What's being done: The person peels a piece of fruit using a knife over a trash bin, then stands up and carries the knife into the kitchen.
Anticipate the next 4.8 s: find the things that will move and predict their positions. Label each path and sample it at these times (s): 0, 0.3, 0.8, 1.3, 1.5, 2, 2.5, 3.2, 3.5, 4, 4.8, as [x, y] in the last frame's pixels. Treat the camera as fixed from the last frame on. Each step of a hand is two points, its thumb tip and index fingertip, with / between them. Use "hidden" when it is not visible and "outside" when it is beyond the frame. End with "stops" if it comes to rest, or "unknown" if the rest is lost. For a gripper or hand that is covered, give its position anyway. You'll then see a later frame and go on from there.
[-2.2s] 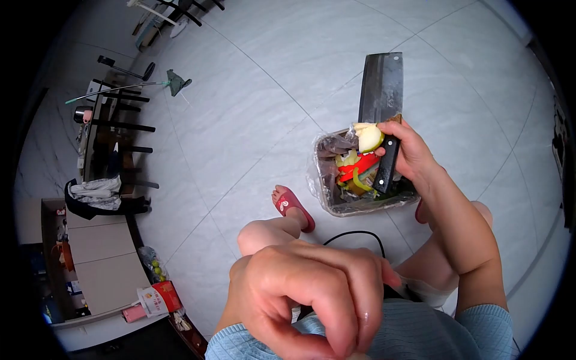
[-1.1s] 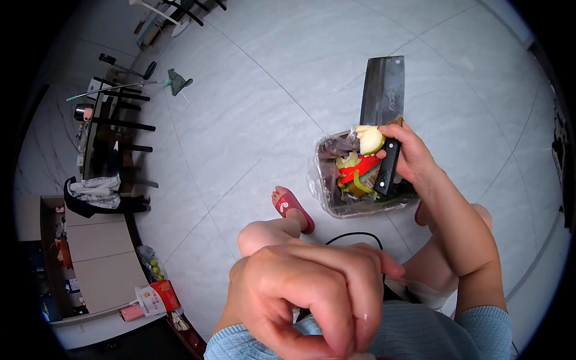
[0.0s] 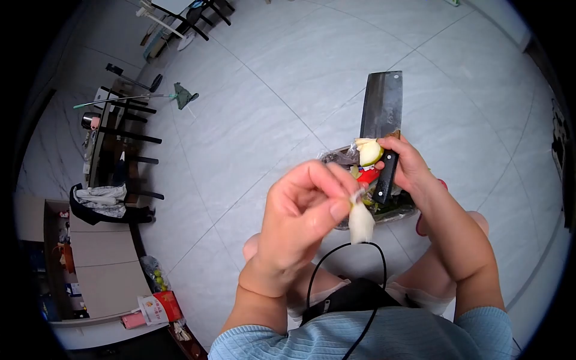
steel cleaver with black handle: [382, 117] [380, 116] [380, 117] [383, 118] [386, 117] [382, 110] [363, 119] [374, 105] [371, 113] [371, 113] [352, 143]
large chunk of green pear: [369, 151] [370, 153] [370, 152] [370, 151] [370, 151] [364, 156] [357, 171] [349, 153] [348, 150] [354, 152] [335, 158]
small pale pear slice: [360, 219] [353, 333] [354, 235] [349, 172] hidden hidden hidden hidden hidden hidden hidden
left hand: [344, 202]/[338, 200] [337, 329]/[330, 311] outside/[316, 347] [338, 177]/[336, 175] [340, 177]/[339, 175] [347, 155]/[346, 145] [352, 167]/[353, 157] [337, 152]/[347, 150] [339, 149]/[339, 143] [349, 159]/[347, 148] [324, 145]/[338, 143]
right hand: [380, 139]/[381, 136] [381, 139]/[382, 137] [380, 139]/[380, 136] [380, 139]/[380, 134] [383, 139]/[383, 135] [375, 143]/[374, 132] [363, 153]/[364, 148] [374, 142]/[370, 136] [369, 147]/[366, 142] [363, 158]/[366, 142] [374, 158]/[368, 128]

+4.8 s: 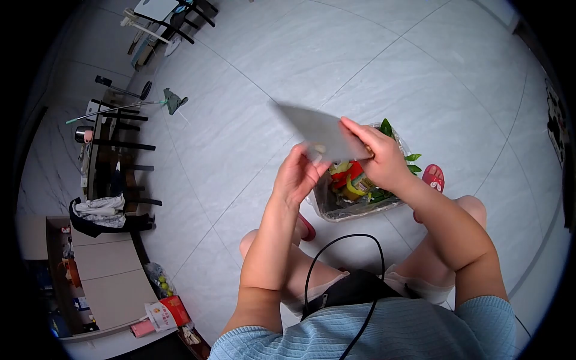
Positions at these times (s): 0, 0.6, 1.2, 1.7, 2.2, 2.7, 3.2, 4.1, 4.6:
steel cleaver with black handle: [331, 137] [319, 186] [321, 188] [322, 187] [323, 190] [322, 190] [324, 195] [325, 187] [322, 193]
large chunk of green pear: [318, 152] [313, 133] [315, 136] [316, 139] [314, 138] [315, 137] [317, 142] [313, 148] [316, 148]
right hand: [356, 150]/[347, 120] [355, 161]/[339, 146] [358, 160]/[340, 145] [356, 160]/[340, 142] [355, 163]/[339, 145] [355, 163]/[339, 146] [356, 168]/[338, 150] [359, 160]/[343, 145] [353, 167]/[336, 153]

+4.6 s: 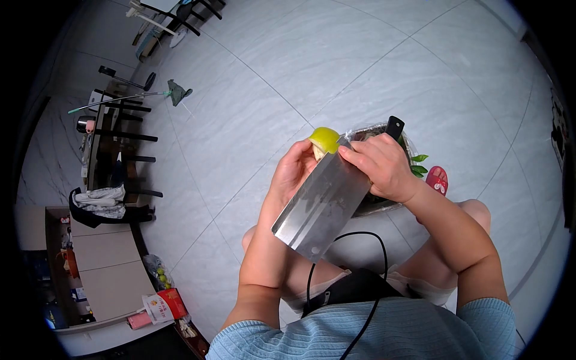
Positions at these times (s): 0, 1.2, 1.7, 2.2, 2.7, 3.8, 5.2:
steel cleaver with black handle: [329, 189] [330, 187] [327, 189] [327, 185] [327, 183] [326, 182] [366, 113]
left hand: [309, 141]/[326, 140] [310, 143]/[328, 146] [309, 142]/[328, 145] [311, 143]/[325, 154] [312, 145]/[326, 154] [314, 142]/[325, 140] [311, 139]/[327, 136]
right hand: [362, 164]/[346, 148] [363, 160]/[350, 144] [362, 164]/[348, 147] [359, 160]/[352, 143] [365, 158]/[353, 141] [368, 161]/[354, 143] [371, 151]/[368, 154]

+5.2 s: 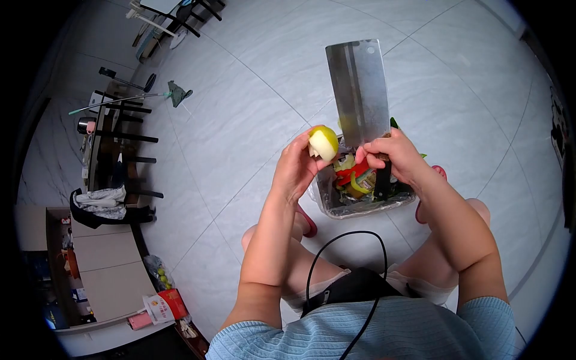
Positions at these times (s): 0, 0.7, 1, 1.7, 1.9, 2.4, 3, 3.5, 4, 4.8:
steel cleaver with black handle: [362, 108] [352, 123] [360, 107] [326, 187] [327, 187] [327, 188] [326, 189] [329, 185] [335, 179] [342, 179]
large chunk of green pear: [323, 143] [313, 135] [320, 133] [324, 134] [325, 134] [327, 135] [326, 135] [327, 138] [325, 141] hidden
left hand: [308, 134]/[325, 132] [298, 132]/[317, 123] [301, 134]/[316, 125] [308, 139]/[326, 131] [310, 138]/[331, 134] [328, 151]/[326, 135] [312, 140]/[330, 135] [312, 141]/[329, 140] [311, 149]/[324, 139] [324, 159]/[335, 150]
right hand: [368, 145]/[365, 148] [370, 158]/[362, 163] [371, 153]/[361, 152] [365, 164]/[354, 148] [365, 164]/[354, 148] unknown

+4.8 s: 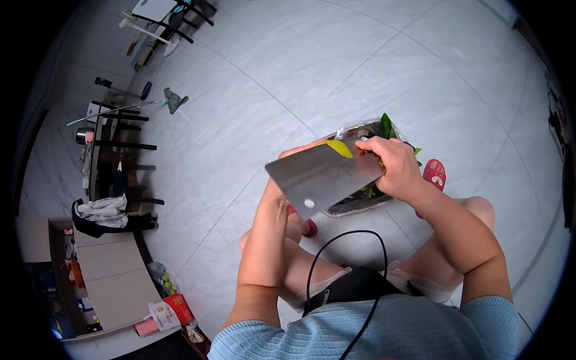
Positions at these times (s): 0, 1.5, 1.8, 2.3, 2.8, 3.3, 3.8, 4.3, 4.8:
steel cleaver with black handle: [333, 172] [332, 191] [333, 196] [333, 192] [335, 201] [328, 203] [328, 192] [342, 203] [348, 209]
large chunk of green pear: hidden [335, 149] [333, 152] [332, 153] [330, 153] [334, 154] [336, 153] [292, 145] [334, 166]
left hand: [314, 153]/[324, 145] [320, 154]/[336, 148] [325, 154]/[338, 148] [331, 167]/[339, 147] [319, 153]/[327, 147] [323, 154]/[333, 151] [329, 164]/[337, 150] [280, 142]/[292, 136] [320, 157]/[336, 154]
right hand: [373, 163]/[363, 147] [376, 171]/[361, 155] [374, 174]/[360, 158] [376, 172]/[363, 158] [369, 176]/[360, 162] [364, 180]/[353, 167] [375, 172]/[358, 159] [377, 177]/[365, 169] [379, 187]/[375, 182]

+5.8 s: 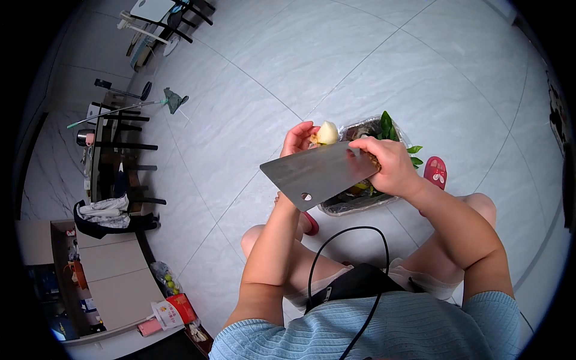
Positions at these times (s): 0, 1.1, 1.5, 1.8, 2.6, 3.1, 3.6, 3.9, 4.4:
steel cleaver with black handle: [329, 171] [342, 116] [336, 121] [337, 123] [344, 115] [357, 105] [359, 109] [360, 107] [346, 109]
large chunk of green pear: [327, 134] [331, 146] [337, 156] [338, 156] [333, 145] [331, 142] [352, 152] stops
left hand: [321, 144]/[309, 122] [315, 141]/[328, 138] [323, 145]/[338, 145] [324, 143]/[337, 145] [347, 154]/[331, 136] [335, 152]/[326, 133] [348, 165]/[347, 138] [342, 161]/[343, 140] [342, 160]/[342, 143]
right hand: [366, 161]/[356, 147] [366, 150]/[358, 144] [361, 156]/[362, 155] [359, 157]/[357, 155] [355, 151]/[351, 145] [361, 135]/[360, 132] [356, 142]/[358, 138] [354, 145]/[357, 137] [351, 156]/[352, 134]

